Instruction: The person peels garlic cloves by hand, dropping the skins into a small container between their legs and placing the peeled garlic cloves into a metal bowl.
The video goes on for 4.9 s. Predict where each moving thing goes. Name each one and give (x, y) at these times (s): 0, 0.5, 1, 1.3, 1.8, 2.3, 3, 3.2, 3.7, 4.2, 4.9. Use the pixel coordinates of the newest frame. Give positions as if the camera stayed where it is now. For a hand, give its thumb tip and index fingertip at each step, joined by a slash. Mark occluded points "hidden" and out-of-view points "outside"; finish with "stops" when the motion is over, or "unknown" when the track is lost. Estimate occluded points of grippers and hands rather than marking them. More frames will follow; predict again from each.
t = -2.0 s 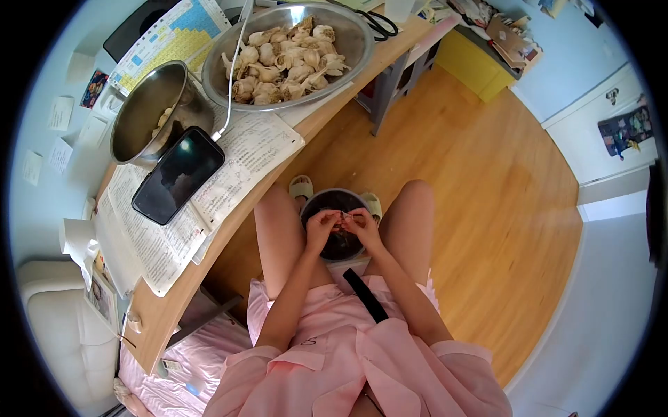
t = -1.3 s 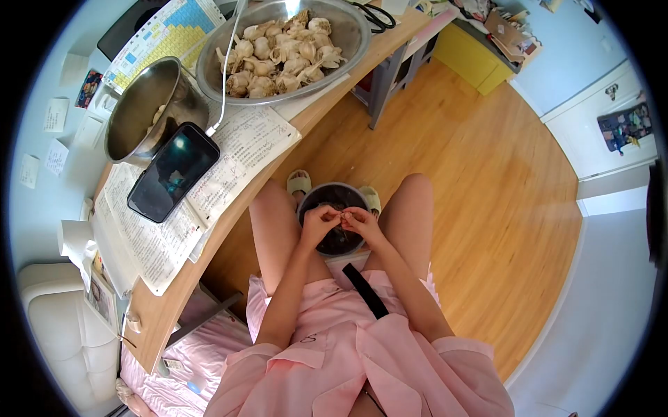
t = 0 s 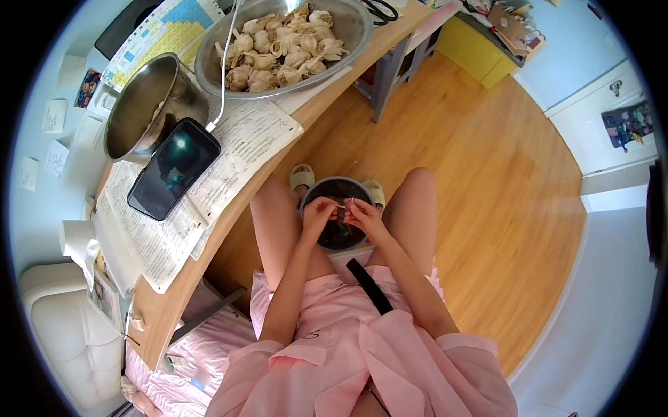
left hand: (333, 203)/(335, 204) (326, 200)/(326, 201) (337, 203)/(340, 204) (340, 207)/(342, 208) (339, 211)/(339, 211) (339, 210)/(338, 208) (342, 215)/(339, 214) (340, 213)/(337, 213) (331, 205)/(333, 209) (330, 206)/(328, 204) (342, 205)/(344, 206)
right hand: (351, 206)/(344, 201) (351, 206)/(342, 204) (347, 209)/(344, 208) (346, 213)/(345, 209) (345, 217)/(347, 214) (344, 218)/(345, 210) (347, 221)/(346, 210) (346, 219)/(345, 210) (348, 212)/(346, 205) stops

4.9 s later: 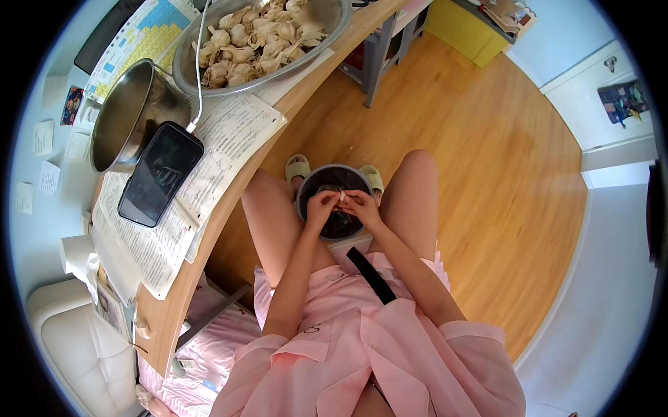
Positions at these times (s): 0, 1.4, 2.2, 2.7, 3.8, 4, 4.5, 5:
left hand: (338, 193)/(340, 194) (342, 199)/(341, 194) (347, 205)/(339, 204) (345, 208)/(339, 207) (344, 203)/(336, 201) (344, 205)/(335, 203) (344, 204)/(335, 203) (344, 208)/(335, 209)

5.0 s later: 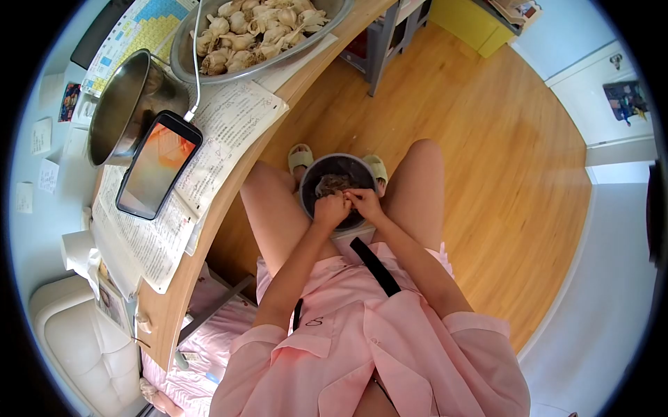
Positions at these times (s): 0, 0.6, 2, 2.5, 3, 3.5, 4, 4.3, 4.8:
left hand: (348, 198)/(338, 199) (345, 195)/(338, 196) (341, 183)/(343, 184) (339, 182)/(338, 183) (334, 182)/(331, 184) (336, 182)/(333, 184) (337, 188)/(333, 191) stops

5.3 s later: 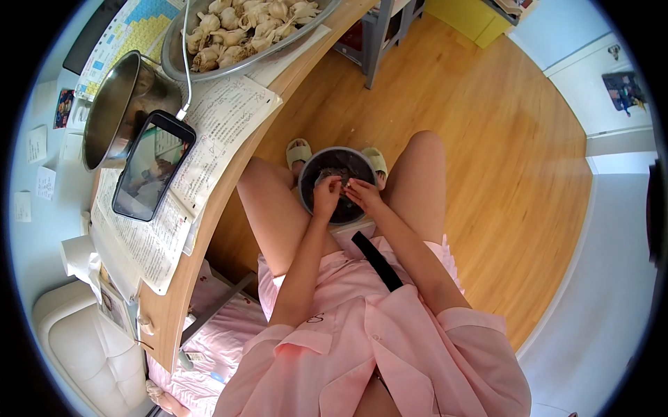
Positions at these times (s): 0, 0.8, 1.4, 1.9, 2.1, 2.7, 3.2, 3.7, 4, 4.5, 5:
left hand: (340, 180)/(339, 178) (347, 194)/(345, 191) (347, 196)/(343, 194) (338, 185)/(335, 184) (338, 185)/(335, 185) (337, 180)/(336, 175) (344, 182)/(343, 179) (340, 180)/(338, 177) stops

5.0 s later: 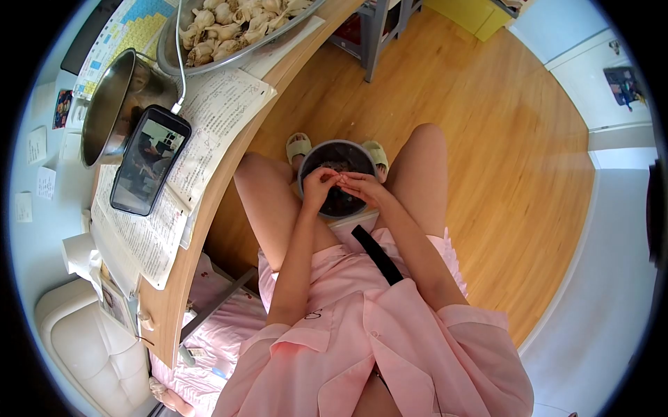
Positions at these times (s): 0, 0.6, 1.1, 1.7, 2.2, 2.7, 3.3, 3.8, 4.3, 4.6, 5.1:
garlic clove: (342, 175) (342, 177) (349, 172) (348, 172) (345, 182) (344, 205) (346, 233) (343, 236) stops
left hand: (339, 176)/(337, 174) (339, 177)/(337, 175) (343, 181)/(340, 179) (329, 172)/(330, 169) (335, 185)/(336, 179) (333, 212)/(328, 202) (332, 237)/(325, 229) (327, 243)/(325, 233) (327, 243)/(323, 233) (328, 241)/(323, 229) (332, 247)/(324, 234)
right hand: (345, 176)/(339, 174) (346, 174)/(340, 176) (351, 169)/(345, 168) (352, 168)/(345, 169) (354, 168)/(343, 180) (348, 205)/(337, 198) (351, 236)/(335, 226) (347, 251)/(340, 230) (351, 239)/(339, 223) (350, 242)/(339, 223) (347, 255)/(343, 225)

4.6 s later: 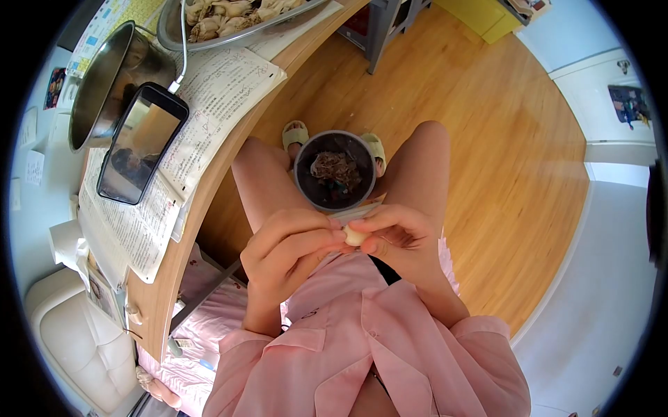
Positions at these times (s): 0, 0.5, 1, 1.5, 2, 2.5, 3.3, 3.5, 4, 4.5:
garlic clove: (355, 236) (355, 240) (355, 239) (354, 230) (361, 232) (359, 240) (357, 241) (358, 253) (350, 259) (356, 250)
left hand: (339, 243)/(337, 231) (344, 251)/(339, 237) (339, 248)/(337, 239) (341, 242)/(339, 230) (349, 238)/(341, 221) (352, 252)/(345, 234) (353, 244)/(351, 229) (349, 254)/(350, 245) (350, 269)/(331, 252) (355, 260)/(345, 238)
right hand: (364, 246)/(354, 225) (358, 259)/(356, 227) (357, 256)/(355, 227) (356, 252)/(351, 217) (352, 239)/(363, 218) (357, 246)/(357, 227) (364, 239)/(356, 233) (365, 248)/(352, 249) (361, 249)/(344, 260) (362, 254)/(352, 239)

